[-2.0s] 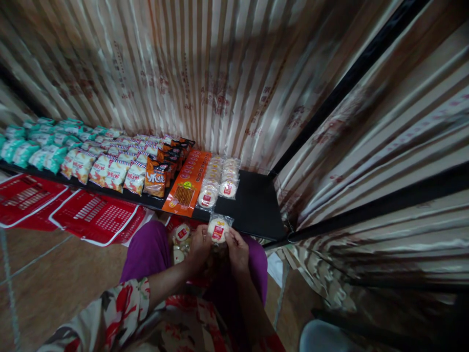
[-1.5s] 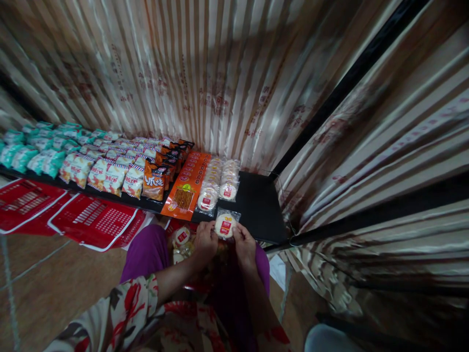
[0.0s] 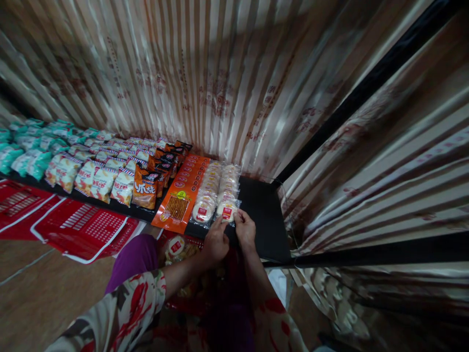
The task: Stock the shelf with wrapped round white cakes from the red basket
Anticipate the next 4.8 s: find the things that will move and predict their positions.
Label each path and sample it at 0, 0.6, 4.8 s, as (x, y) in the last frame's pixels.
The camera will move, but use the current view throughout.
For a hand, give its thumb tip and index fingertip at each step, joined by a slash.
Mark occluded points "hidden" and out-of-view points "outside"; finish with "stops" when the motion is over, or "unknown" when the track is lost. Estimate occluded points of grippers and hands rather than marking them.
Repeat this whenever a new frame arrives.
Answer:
left hand: (223, 237)/(229, 222) (223, 232)/(227, 217) (193, 269)/(197, 263)
right hand: (235, 213)/(235, 210) (235, 208)/(235, 206) (199, 270)/(196, 267)

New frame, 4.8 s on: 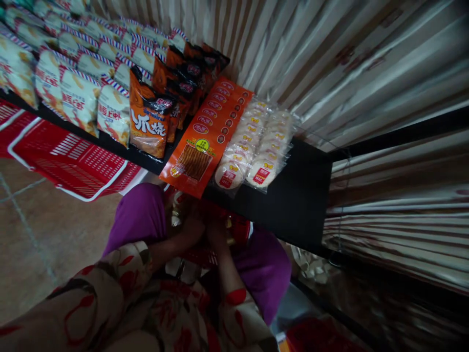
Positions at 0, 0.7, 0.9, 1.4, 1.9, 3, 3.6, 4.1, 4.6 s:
wrapped round white cake: hidden hidden hidden hidden hidden (197, 228) (204, 234) (211, 241) (213, 249)
left hand: (202, 225)/(206, 219) (191, 227)/(194, 228) (191, 225)/(192, 224) (193, 224)/(194, 223) (187, 224)/(187, 220) (197, 229)/(197, 227) unknown
right hand: (208, 226)/(204, 222) (198, 241)/(196, 239) (194, 242)/(192, 228) (219, 221)/(218, 218) (207, 236)/(205, 226) (205, 228)/(207, 222) (212, 247)/(215, 240) (217, 262)/(221, 254) (223, 269)/(219, 262)

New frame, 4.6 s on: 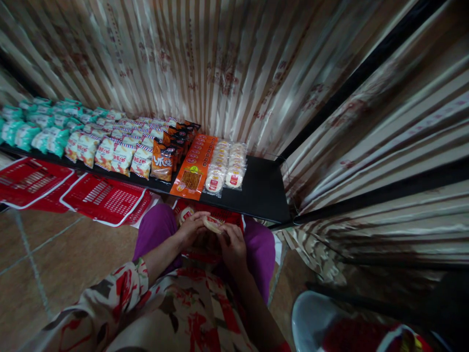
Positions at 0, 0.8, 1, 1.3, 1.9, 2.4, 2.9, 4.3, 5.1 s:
wrapped round white cake: (213, 225) (217, 224) (218, 223) (218, 221) (222, 214) (226, 214) (233, 207) (238, 189) (236, 184)
left hand: (210, 221)/(208, 215) (211, 221)/(210, 211) (212, 224)/(212, 212) (214, 228)/(215, 212) (218, 221)/(217, 206) (221, 219)/(223, 209) (223, 213)/(223, 206) (228, 199)/(230, 191) (231, 201)/(234, 192)
right hand: (221, 232)/(218, 231) (230, 233)/(223, 232) (232, 230)/(225, 231) (234, 223)/(228, 223) (231, 218)/(236, 212) (234, 218)/(234, 214) (241, 212)/(241, 209) (245, 192)/(245, 190) (243, 189)/(242, 186)

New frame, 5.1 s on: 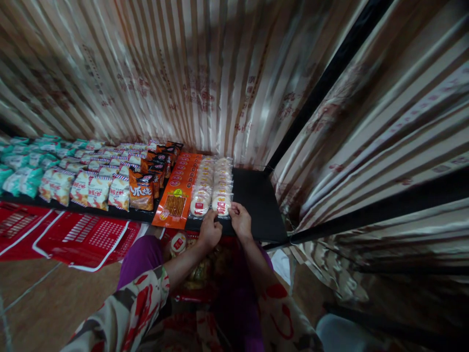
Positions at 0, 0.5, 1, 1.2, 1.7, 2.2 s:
left hand: (218, 224)/(221, 213) (218, 227)/(221, 215) (218, 226)/(222, 215) (217, 226)/(222, 215) (217, 229)/(221, 216) (214, 241)/(222, 233)
right hand: (230, 209)/(229, 205) (230, 208)/(229, 204) (231, 208)/(229, 204) (230, 208)/(229, 205) (230, 208)/(230, 205) (230, 219)/(232, 212)

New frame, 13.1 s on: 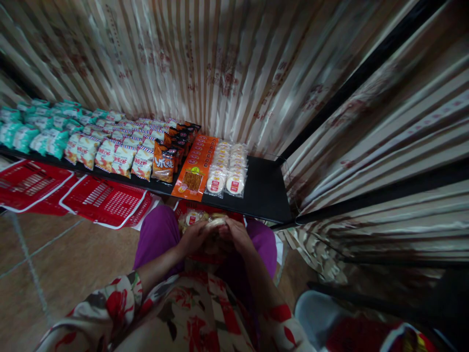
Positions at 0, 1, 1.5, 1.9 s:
wrapped round white cake: (215, 223) (219, 218) (229, 213) (232, 211)
left hand: (209, 228)/(213, 227) (217, 212)/(216, 216) (227, 218)/(225, 213) (227, 213)/(228, 211)
right hand: (224, 217)/(222, 224) (225, 222)/(222, 228) (230, 220)/(228, 219) (234, 221)/(232, 225)

